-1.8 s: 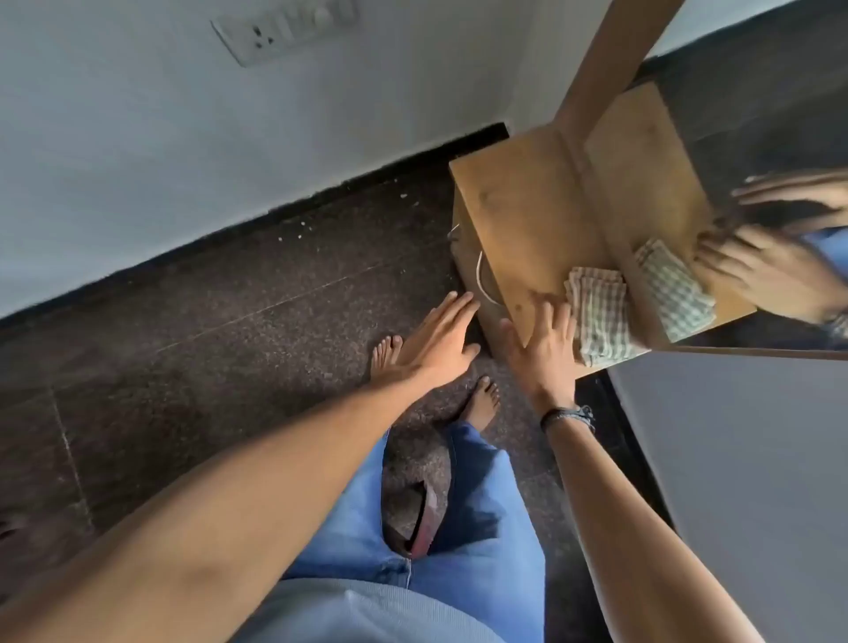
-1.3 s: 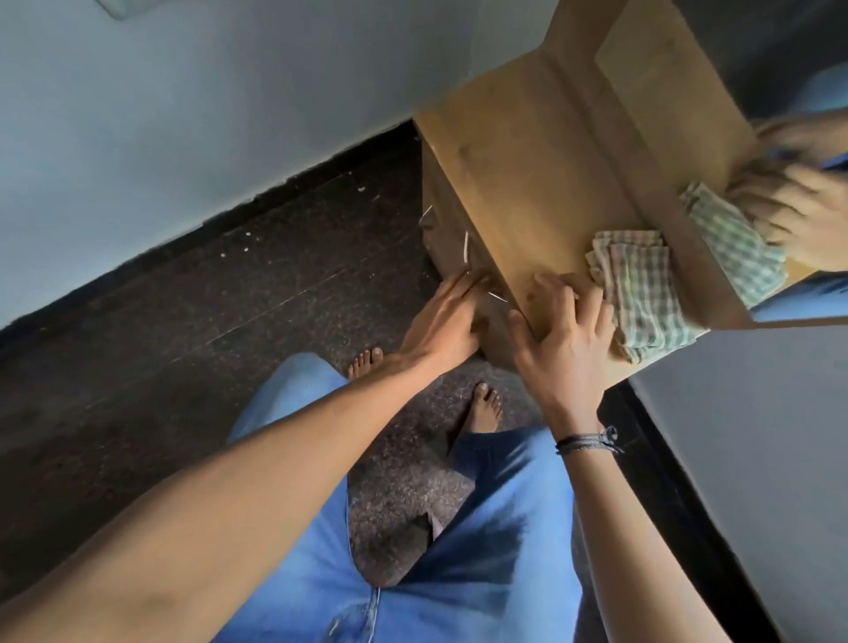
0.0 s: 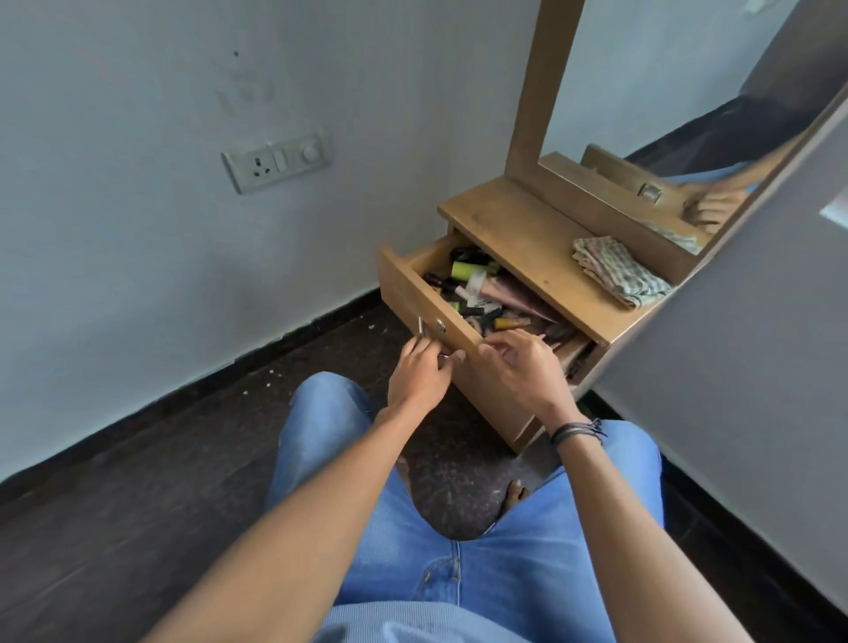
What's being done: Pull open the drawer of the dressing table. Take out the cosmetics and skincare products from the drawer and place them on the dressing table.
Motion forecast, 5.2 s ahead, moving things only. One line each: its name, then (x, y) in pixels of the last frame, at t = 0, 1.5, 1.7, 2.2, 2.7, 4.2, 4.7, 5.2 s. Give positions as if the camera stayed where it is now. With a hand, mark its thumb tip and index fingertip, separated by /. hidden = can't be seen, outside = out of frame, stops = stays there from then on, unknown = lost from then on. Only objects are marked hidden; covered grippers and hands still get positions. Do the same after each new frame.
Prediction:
wooden drawer: (474, 329) (445, 346) (445, 348) (450, 340) stops
pink Vaseline lotion tube: (511, 294) (511, 294) (511, 294) (485, 326) (481, 326) (520, 186) (525, 162) (495, 186)
left hand: (459, 351)/(448, 357) (411, 356)/(418, 346) (413, 358)/(419, 347) (462, 319)/(468, 283) (463, 341)/(457, 300) (463, 313)/(453, 283) (463, 313)/(452, 285) (438, 310)/(436, 282)
right hand: (482, 346)/(483, 343) (431, 384)/(432, 384) (434, 383)/(436, 389) (440, 384)/(437, 388) (440, 382)/(437, 389) (504, 207)/(516, 194) (509, 185)/(528, 169) (487, 218)/(496, 207)

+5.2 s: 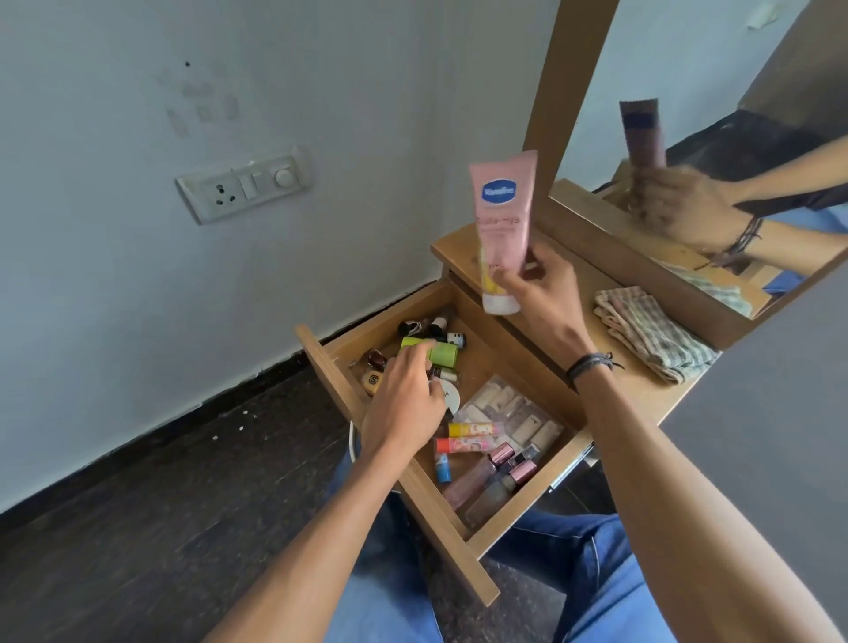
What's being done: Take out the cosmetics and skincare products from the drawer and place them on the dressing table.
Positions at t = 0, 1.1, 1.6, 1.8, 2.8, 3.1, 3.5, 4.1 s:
pink Vaseline lotion tube: (502, 232) (449, 382) (450, 385) (452, 385) (461, 386) stops
clear plastic compartment case: (511, 416) (522, 426) (512, 406) (503, 380) (495, 293) (494, 270) (500, 265) (508, 243)
left hand: (432, 378)/(430, 343) (438, 385)/(453, 359) (438, 373)/(443, 359) (442, 374)/(446, 368) (469, 307)/(471, 305) (481, 279)/(476, 282) (469, 265)/(462, 283) (487, 274)/(481, 251)
right hand: (493, 271)/(504, 256) (499, 389)/(493, 387) (494, 381)/(490, 366) (515, 361)/(495, 344) (531, 296)/(536, 259) (528, 294)/(520, 278) (520, 301)/(528, 284) (515, 294)/(526, 267)

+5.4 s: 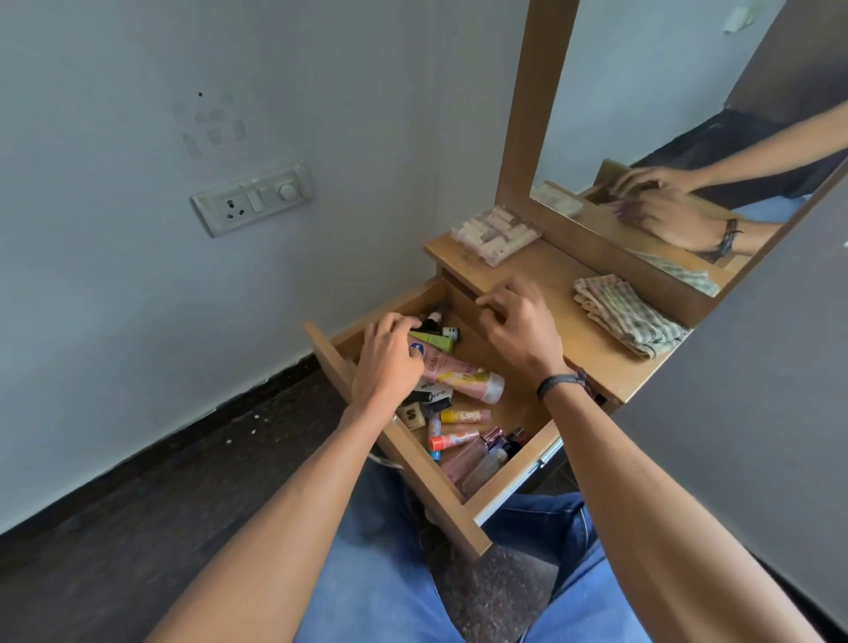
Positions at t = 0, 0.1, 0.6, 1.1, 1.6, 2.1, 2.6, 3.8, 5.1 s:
pink Vaseline lotion tube: (450, 370) (448, 371) (445, 367) (502, 335) (533, 340) (525, 339) (528, 253) (527, 224) (527, 224)
left hand: (411, 350)/(413, 322) (410, 349)/(411, 326) (410, 341)/(408, 325) (459, 383)/(464, 350) (502, 389)/(489, 341) (466, 335)/(470, 327) (472, 221)/(471, 224) (435, 308)/(431, 284) (406, 354)/(409, 354)
right hand: (489, 311)/(481, 305) (467, 346)/(466, 326) (466, 401)/(474, 348) (469, 363)/(509, 339) (524, 343)/(515, 345) (583, 321)/(599, 305) (566, 269)/(577, 266) (579, 259)/(590, 259) (436, 410)/(432, 381)

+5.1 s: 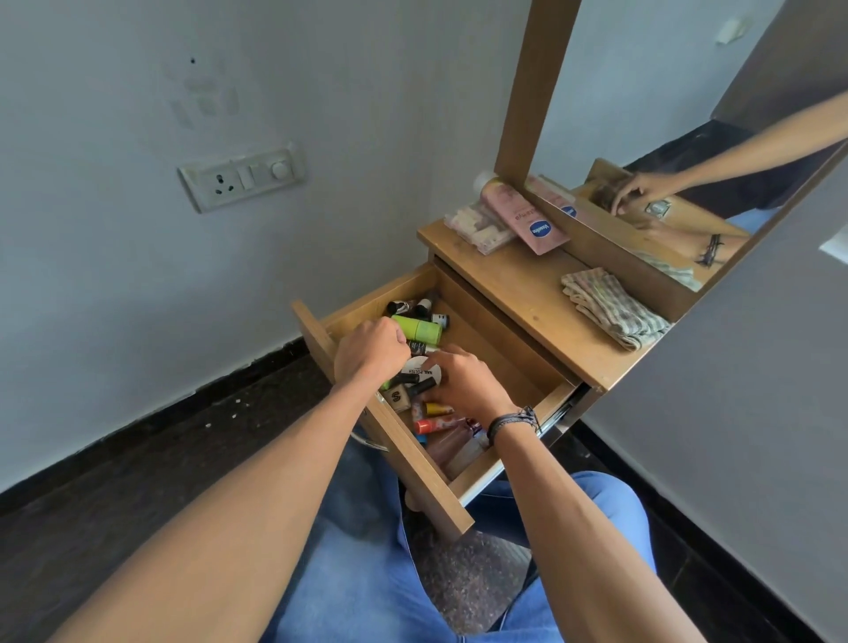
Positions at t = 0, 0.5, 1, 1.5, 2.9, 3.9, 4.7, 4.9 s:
round white jar: (423, 370) (475, 354) (520, 276) (526, 265) (537, 249) stops
lime green cylindrical bottle: (416, 330) (416, 330) (416, 330) (416, 330) (416, 330) (414, 331) (497, 280) (521, 264)
left hand: (396, 337)/(398, 338) (398, 339)/(401, 339) (400, 340)/(402, 335) (402, 339)/(404, 334) (404, 349)/(412, 339) (414, 391)/(423, 379) (432, 387)/(427, 368) (436, 379)/(430, 355)
right hand: (423, 394)/(420, 366) (467, 363)/(480, 340) (515, 289)/(530, 277) (523, 295)/(524, 291) (505, 268)/(522, 283) (417, 344)/(425, 329) (486, 296)/(504, 277) (510, 280)/(529, 261)

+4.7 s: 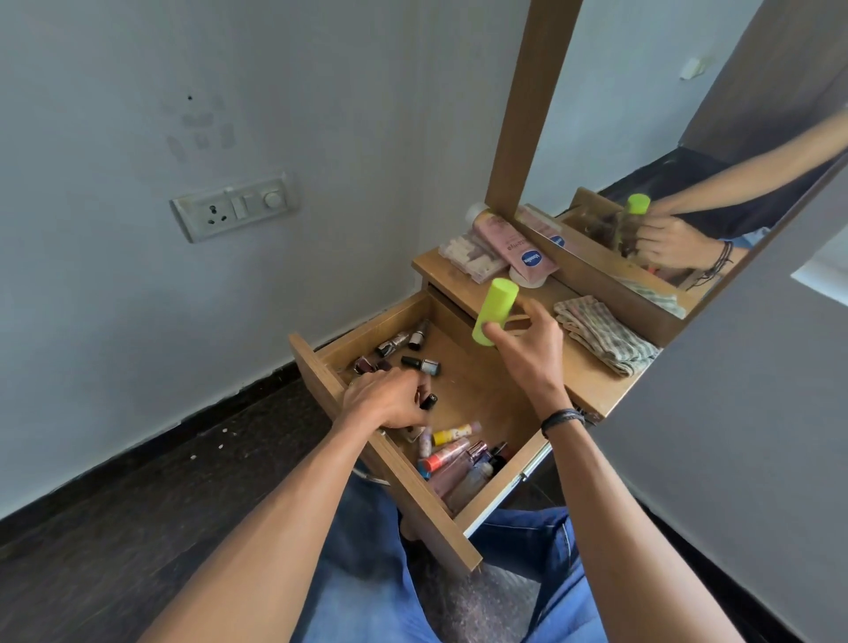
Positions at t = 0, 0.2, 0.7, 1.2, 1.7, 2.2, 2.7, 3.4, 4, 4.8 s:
lime green cylindrical bottle: (494, 312) (516, 295) (520, 289) (525, 277) (509, 265) stops
beige bottle with black cap: (425, 404) (427, 390) (425, 378) (416, 362) (418, 363) (417, 352) (422, 356) (528, 291) (523, 283) (520, 282)
left hand: (431, 417)/(425, 397) (434, 408)/(428, 384) (431, 379)/(420, 368) (423, 368)/(409, 356) (424, 370)/(412, 359) (426, 358)/(412, 345) (429, 357)/(414, 348) (432, 356)/(417, 358) (429, 361)/(417, 359) (401, 393)/(415, 376)
right hand: (484, 327)/(500, 307) (505, 310)/(523, 291) (511, 312)/(534, 289) (518, 313)/(516, 304) (516, 314)/(512, 292) (505, 333)/(495, 317) (411, 386)/(428, 364) (512, 312)/(528, 306) (518, 301)/(527, 292) (451, 409)/(449, 407)

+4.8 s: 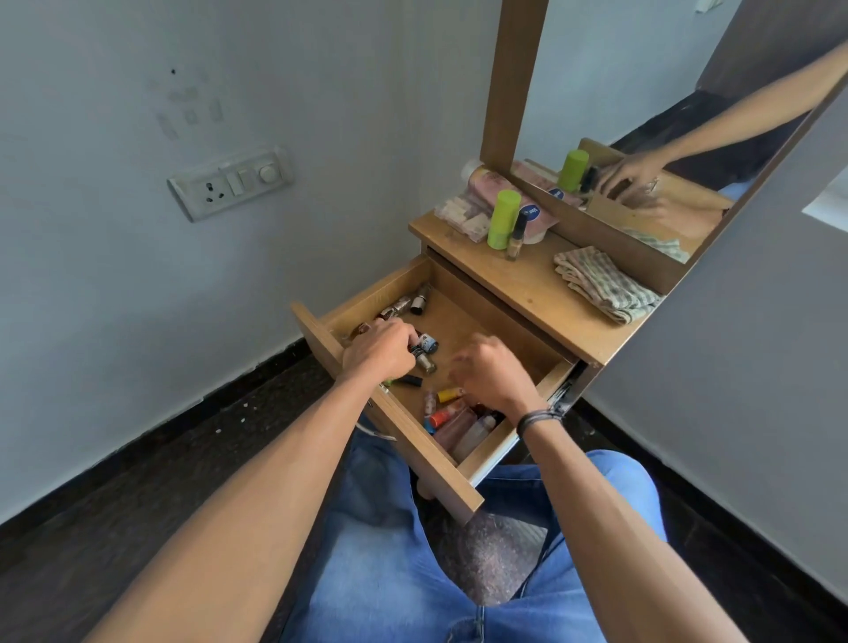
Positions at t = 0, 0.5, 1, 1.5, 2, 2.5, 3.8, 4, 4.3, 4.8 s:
lip balm with yellow cap: (452, 394) (451, 395) (450, 398) (451, 394) (455, 386) (462, 350) (477, 341) (480, 342) (477, 341) (542, 280)
lip balm with red cap: (447, 412) (447, 412) (447, 412) (438, 413) (465, 379) (480, 352) (486, 349) (488, 348) (470, 351) (447, 309)
left hand: (405, 356)/(417, 338) (412, 372)/(427, 354) (425, 369)/(424, 360) (425, 368)/(427, 353) (423, 362)/(425, 353) (434, 353)/(434, 344) (460, 365)/(459, 345) (466, 370)/(465, 343) (458, 359)/(458, 339) (441, 305)/(438, 292)
right hand: (453, 368)/(451, 366) (459, 384)/(447, 378) (453, 399)/(449, 394) (435, 414)/(434, 395) (460, 381)/(451, 376) (460, 362)/(465, 341) (472, 344)/(485, 329) (475, 342)/(488, 331) (475, 347)/(485, 335) (530, 292)/(551, 272)

